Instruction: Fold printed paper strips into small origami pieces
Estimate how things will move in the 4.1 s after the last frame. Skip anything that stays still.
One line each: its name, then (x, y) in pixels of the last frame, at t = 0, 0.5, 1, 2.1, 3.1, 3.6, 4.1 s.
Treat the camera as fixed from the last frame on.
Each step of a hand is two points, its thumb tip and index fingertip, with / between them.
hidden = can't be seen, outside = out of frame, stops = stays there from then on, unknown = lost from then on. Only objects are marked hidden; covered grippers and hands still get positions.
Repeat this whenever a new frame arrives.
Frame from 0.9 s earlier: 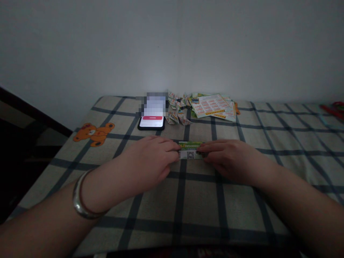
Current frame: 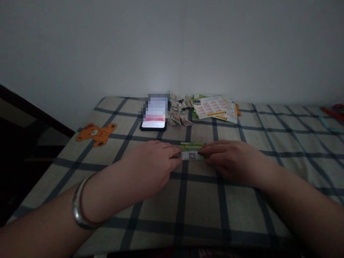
folded green and white printed paper: (192, 151) (192, 150) (193, 150) (196, 144) (193, 142) (193, 141) (198, 145)
left hand: (171, 166)/(181, 164) (176, 157)/(177, 157) (181, 154)/(189, 140) (186, 154)/(187, 147) (182, 148)/(187, 142) (181, 148)/(188, 137) (187, 163)/(193, 161)
right hand: (214, 161)/(209, 168) (209, 155)/(202, 157) (200, 156)/(194, 140) (210, 147)/(206, 147) (202, 157)/(194, 154) (203, 157)/(196, 158) (208, 162)/(206, 165)

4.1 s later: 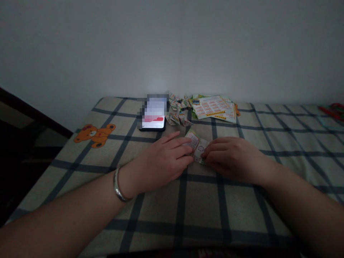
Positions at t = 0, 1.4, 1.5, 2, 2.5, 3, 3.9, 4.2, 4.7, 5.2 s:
folded green and white printed paper: (197, 145) (192, 145) (192, 145) (192, 145) (192, 145) (193, 142) stops
left hand: (186, 164)/(193, 162) (187, 169)/(195, 163) (187, 170)/(195, 164) (187, 169)/(196, 162) (190, 171)/(201, 160) (192, 173)/(201, 159) (191, 168)/(198, 156) (190, 169)/(198, 157) (191, 168)/(198, 157) (190, 171)/(197, 157)
right hand: (208, 163)/(206, 165) (202, 147)/(204, 150) (202, 147)/(204, 149) (203, 146)/(205, 148) (202, 146)/(205, 148) (204, 149)/(206, 149) (205, 148)/(201, 149) stops

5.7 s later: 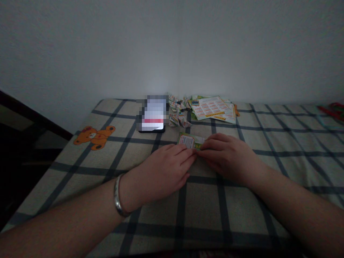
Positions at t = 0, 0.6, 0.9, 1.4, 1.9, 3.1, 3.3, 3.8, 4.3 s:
folded green and white printed paper: (191, 142) (192, 142) (191, 142) (193, 143) (193, 143) (195, 144) (195, 145) (194, 146) (195, 149)
left hand: (191, 174)/(196, 159) (191, 177)/(195, 159) (191, 176)/(196, 160) (190, 175)/(195, 160) (189, 175)/(196, 160) (186, 168)/(191, 162) (187, 170)/(190, 162) (188, 164)/(192, 157) (188, 159)/(186, 159)
right hand: (204, 158)/(199, 158) (205, 158)/(201, 159) (207, 157)/(202, 158) (210, 155)/(207, 154) (214, 152)/(209, 153) (215, 147)/(216, 145) (215, 144)/(211, 138) (208, 153)/(204, 152) (200, 160)/(201, 153)

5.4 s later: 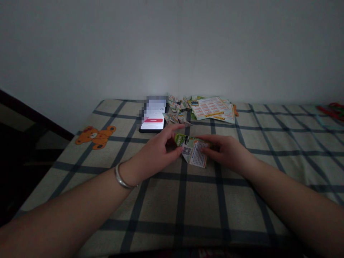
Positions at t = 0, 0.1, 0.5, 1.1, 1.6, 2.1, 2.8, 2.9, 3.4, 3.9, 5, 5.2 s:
left hand: (183, 148)/(185, 127) (182, 149)/(186, 130) (182, 152)/(189, 146) (184, 160)/(192, 157) (183, 161)/(191, 161) (183, 166)/(192, 165) (185, 167)/(194, 165) (185, 166)/(195, 165) (187, 170)/(199, 162) (188, 169)/(197, 158) stops
right hand: (201, 150)/(193, 140) (201, 150)/(193, 140) (202, 150)/(196, 138) (209, 152)/(198, 146) (204, 164)/(199, 164) (205, 163)/(204, 164) (201, 151)/(202, 153) (201, 150)/(203, 152) (201, 148)/(203, 150) (200, 145)/(202, 148) (200, 145)/(203, 146) (203, 152)/(202, 153)

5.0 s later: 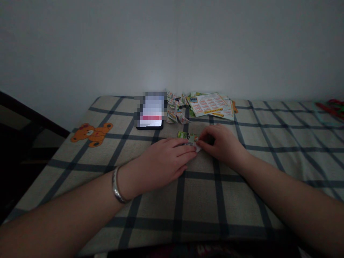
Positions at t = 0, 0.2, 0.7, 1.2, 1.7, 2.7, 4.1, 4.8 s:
folded green and white printed paper: (192, 141) (192, 141) (192, 140) (193, 141) (194, 141) (193, 142) (191, 144) (194, 155)
left hand: (186, 166)/(197, 155) (186, 165)/(197, 154) (187, 166)/(197, 154) (186, 166)/(198, 155) (185, 166)/(197, 154) (180, 165)/(194, 156) (183, 162)/(187, 156) (185, 162)/(189, 155)
right hand: (198, 142)/(201, 142) (201, 148)/(200, 149) (203, 154)/(199, 155) (208, 152)/(202, 151) (211, 151)/(205, 151) (216, 147)/(212, 147) (204, 150)/(197, 141) (201, 154)/(193, 152)

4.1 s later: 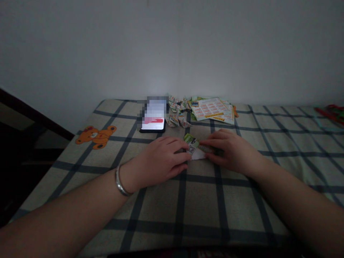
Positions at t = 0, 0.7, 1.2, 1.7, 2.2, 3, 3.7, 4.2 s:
folded green and white printed paper: (193, 148) (196, 159) (196, 160) (195, 165) (193, 167) (191, 156) stops
left hand: (185, 165)/(189, 159) (187, 166)/(191, 158) (185, 163)/(192, 164) (183, 158)/(191, 158) (182, 158)/(191, 158) (185, 167)/(187, 156) (186, 167)/(188, 154) (187, 169)/(190, 153)
right hand: (206, 154)/(199, 145) (203, 157)/(195, 155) (208, 161)/(196, 150) (207, 159)/(199, 154) (207, 166)/(196, 156) (203, 157)/(200, 154) (197, 165)/(192, 154) (197, 165)/(194, 160)

